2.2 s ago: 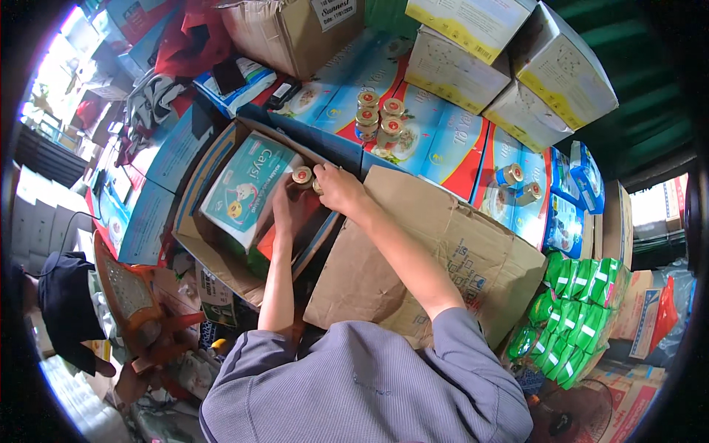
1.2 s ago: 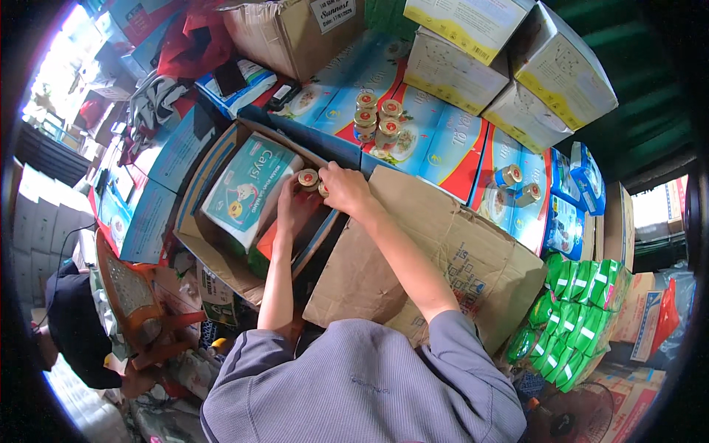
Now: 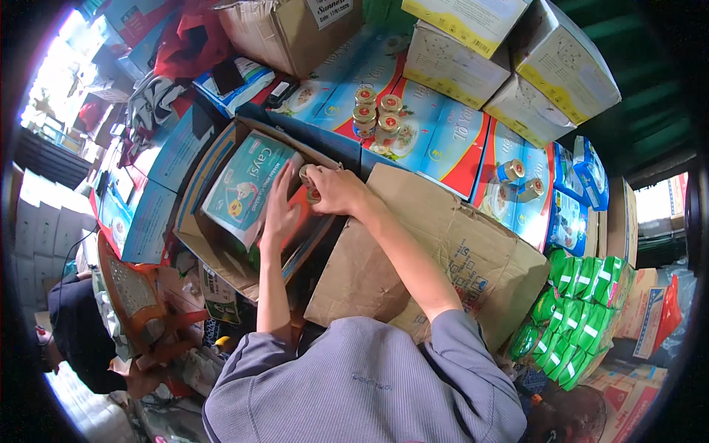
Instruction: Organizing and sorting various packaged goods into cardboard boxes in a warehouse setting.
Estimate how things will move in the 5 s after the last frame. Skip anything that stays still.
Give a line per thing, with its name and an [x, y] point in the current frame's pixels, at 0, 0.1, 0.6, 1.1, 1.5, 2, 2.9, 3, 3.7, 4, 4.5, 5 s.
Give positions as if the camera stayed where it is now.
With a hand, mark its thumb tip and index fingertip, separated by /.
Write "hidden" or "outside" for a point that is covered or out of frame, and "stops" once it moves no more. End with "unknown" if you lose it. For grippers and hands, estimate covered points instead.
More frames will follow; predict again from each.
small gold-lidded jar: [314, 195] [309, 195] [289, 199] [297, 192] stops
small gold-lidded jar: [510, 172] [510, 172] [510, 172] [510, 172] [510, 172] [510, 172] [466, 181] [450, 187] [266, 242] [269, 235] [275, 227] [275, 228]
small gold-lidded jar: [530, 189] [530, 189] [530, 189] [530, 189] [530, 189] [532, 188] [480, 179] [472, 181] [276, 223] [280, 218] [284, 209] [284, 210]
left hand: [298, 203]/[294, 165] [297, 214]/[295, 173] [300, 202]/[281, 192] [308, 198]/[291, 176] [342, 207]/[334, 182] [505, 187]/[513, 158] [475, 190]/[475, 163] [463, 198]/[461, 167] [273, 244]/[262, 225] [272, 235]/[267, 221] [281, 229]/[262, 204] [288, 225]/[259, 193]
right hand: [312, 199]/[316, 176] [306, 201]/[311, 178] [299, 174]/[314, 167] [312, 154]/[318, 151] [443, 161]/[451, 149] [524, 183]/[548, 179] [476, 185]/[494, 156] [466, 190]/[482, 154] [280, 237]/[275, 215] [279, 223]/[273, 209] [292, 216]/[283, 205] [308, 204]/[282, 183]

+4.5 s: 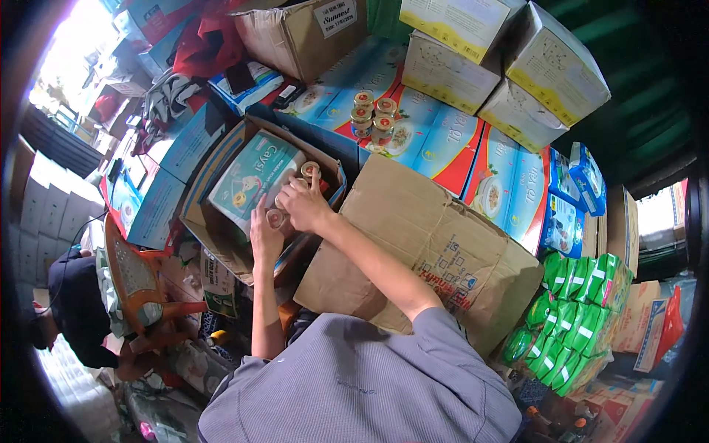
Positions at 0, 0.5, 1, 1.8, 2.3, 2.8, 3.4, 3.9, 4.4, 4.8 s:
left hand: [281, 220]/[265, 195] [287, 217]/[262, 185] [283, 214]/[281, 192] [283, 222]/[274, 192] [279, 223]/[262, 200] [280, 220]/[273, 199] [283, 218]/[276, 201] [282, 219]/[274, 201] [283, 220]/[275, 200] [288, 219]/[266, 193]
right hand: [291, 209]/[284, 198] [308, 198]/[284, 178] [313, 186]/[299, 175] [310, 195]/[295, 176] [309, 199]/[298, 179] [312, 197]/[299, 181] [324, 180]/[310, 171] [313, 198]/[302, 178] [315, 196]/[302, 178] [303, 198]/[298, 173]

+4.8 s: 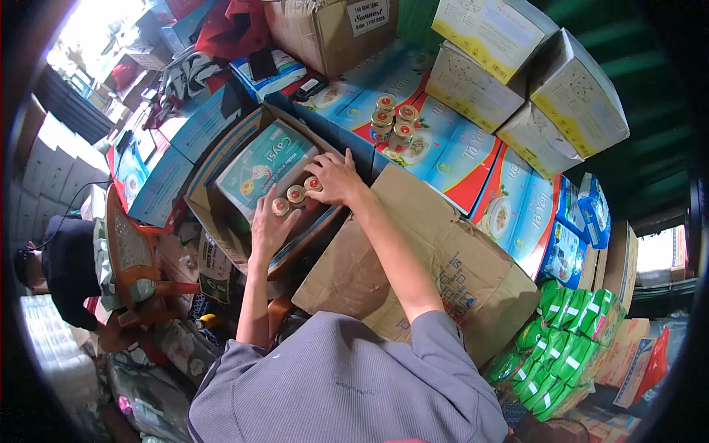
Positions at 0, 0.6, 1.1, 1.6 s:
small gold-lidded jar: [381, 124] [381, 124] [380, 133] [294, 207]
left hand: [295, 214]/[275, 185] [360, 145]/[339, 120] [386, 141]/[370, 120] [305, 207]/[282, 194]
right hand: [312, 194]/[310, 169] [389, 134]/[408, 118] [391, 140]/[410, 128] [391, 143]/[408, 130]

